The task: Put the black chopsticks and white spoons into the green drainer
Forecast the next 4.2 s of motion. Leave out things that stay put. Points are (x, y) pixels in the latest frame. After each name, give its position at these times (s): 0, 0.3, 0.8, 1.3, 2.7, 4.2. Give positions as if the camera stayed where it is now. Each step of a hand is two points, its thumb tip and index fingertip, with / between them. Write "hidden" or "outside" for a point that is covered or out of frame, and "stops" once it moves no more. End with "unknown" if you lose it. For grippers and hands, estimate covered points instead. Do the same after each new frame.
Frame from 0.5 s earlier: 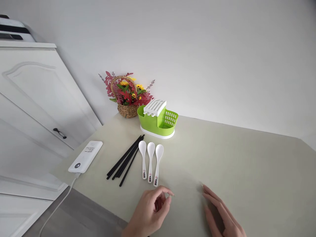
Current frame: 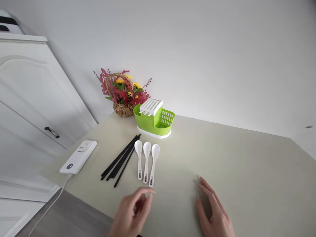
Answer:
pair of black chopsticks: (118, 158) (118, 158) (125, 152) (125, 146) (198, 173) (187, 190)
pair of black chopsticks: (122, 159) (122, 159) (127, 153) (129, 145) (201, 175) (191, 190)
pair of black chopsticks: (125, 162) (125, 162) (128, 155) (131, 145) (202, 175) (195, 190)
white spoon: (154, 163) (154, 163) (154, 163) (154, 163) (154, 163) (153, 156)
white spoon: (147, 160) (147, 160) (147, 160) (147, 160) (147, 160) (148, 153)
white spoon: (139, 158) (139, 158) (139, 158) (139, 158) (139, 158) (140, 149)
left hand: (152, 198)/(155, 198) (120, 181)/(112, 167) (121, 166)/(118, 154) (117, 162)/(119, 157) (185, 200)/(190, 190) (148, 163)/(139, 152)
right hand: (200, 199)/(198, 185) (201, 201)/(197, 186) (201, 203)/(197, 188) (202, 203)/(197, 188) (206, 201)/(203, 186) (211, 204)/(209, 191)

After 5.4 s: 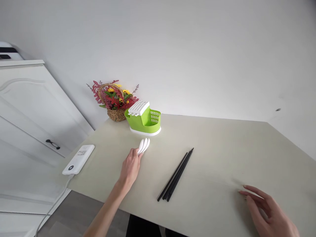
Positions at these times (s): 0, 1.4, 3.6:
green drainer: (143, 120) (143, 120) (207, 128)
white spoon: (146, 147) (219, 170) (220, 177)
white spoon: (143, 145) (214, 168) (210, 173)
white spoon: (140, 146) (213, 167) (202, 168)
left hand: (140, 154)/(140, 154) (197, 191)/(205, 182) (216, 133)/(220, 122)

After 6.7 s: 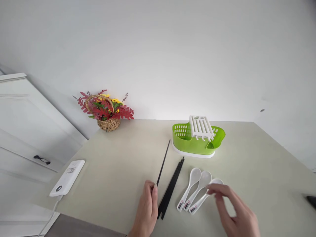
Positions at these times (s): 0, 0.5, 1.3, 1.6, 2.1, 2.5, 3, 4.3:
pair of black chopsticks: (162, 167) (154, 176) (161, 171) (159, 173) (158, 183) (154, 183) (185, 121) (180, 125)
left hand: (155, 190)/(157, 196) (151, 195)/(153, 188) (156, 188)/(164, 189) (158, 188)/(164, 191) (161, 191)/(163, 195) (161, 194)/(162, 188) (156, 188)/(159, 188) (165, 201)/(161, 195)
right hand: (206, 191)/(202, 188) (153, 172)/(154, 175) (150, 168)/(154, 179) (148, 173)/(153, 184) (149, 174)/(151, 181) (158, 165)/(162, 175) (185, 98)/(189, 108) (179, 164)/(182, 168)

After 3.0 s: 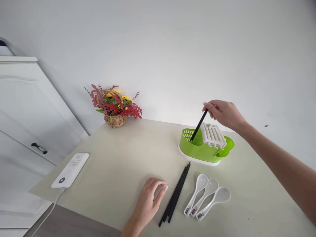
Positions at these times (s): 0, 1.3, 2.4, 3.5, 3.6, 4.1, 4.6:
pair of black chopsticks: (174, 196) (174, 196) (168, 168) (174, 172) stops
left hand: (165, 188)/(167, 189) (173, 202)/(169, 196) (162, 180)/(162, 187) (172, 186)/(172, 187) (172, 187)/(172, 186) (171, 185)/(172, 186) (169, 183)/(172, 185)
right hand: (205, 103)/(205, 113) (191, 166)/(192, 170) (186, 168)/(189, 174) (173, 165)/(177, 172) (173, 163)/(177, 170) (175, 163)/(175, 168) (178, 161)/(183, 171)

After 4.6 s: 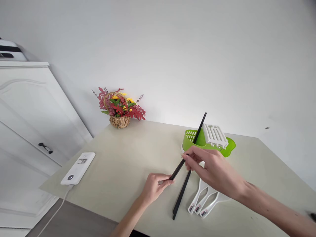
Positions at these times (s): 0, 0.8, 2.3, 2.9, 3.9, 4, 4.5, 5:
pair of black chopsticks: (178, 169) (177, 169) (198, 129) stops
pair of black chopsticks: (182, 192) (182, 192) (182, 192) (182, 192) (179, 193) (176, 190) (174, 174) (175, 170)
left hand: (174, 180)/(176, 183) (174, 181)/(175, 182) (171, 176)/(172, 186) (171, 176)/(172, 186) (172, 175)/(172, 185) (172, 175)/(172, 185) (171, 176)/(173, 177) (167, 176)/(169, 189)
right hand: (184, 156)/(188, 165) (184, 156)/(187, 164) (201, 115)/(204, 119) (207, 118)/(206, 117) (187, 167)/(187, 171) (186, 167)/(186, 170) (183, 168)/(184, 169) (183, 161)/(185, 167)

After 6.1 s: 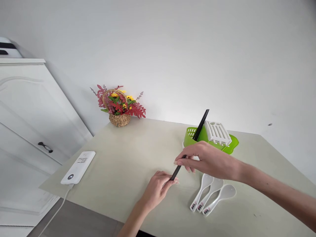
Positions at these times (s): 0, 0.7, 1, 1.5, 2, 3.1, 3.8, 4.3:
pair of black chopsticks: (177, 169) (211, 108) (202, 122) stops
white spoon: (221, 197) (221, 197) (221, 197) (221, 197) (221, 197) (220, 194) (246, 138) (208, 133)
left hand: (175, 180)/(181, 182) (169, 177)/(173, 177) (169, 177)/(173, 178) (168, 177)/(173, 177) (170, 176)/(174, 178) (174, 175)/(176, 176) (173, 178)/(176, 180) (172, 179)/(174, 181)
right hand: (174, 162)/(179, 170) (219, 91)/(219, 103) (202, 108)/(204, 118) (202, 110)/(204, 110) unknown

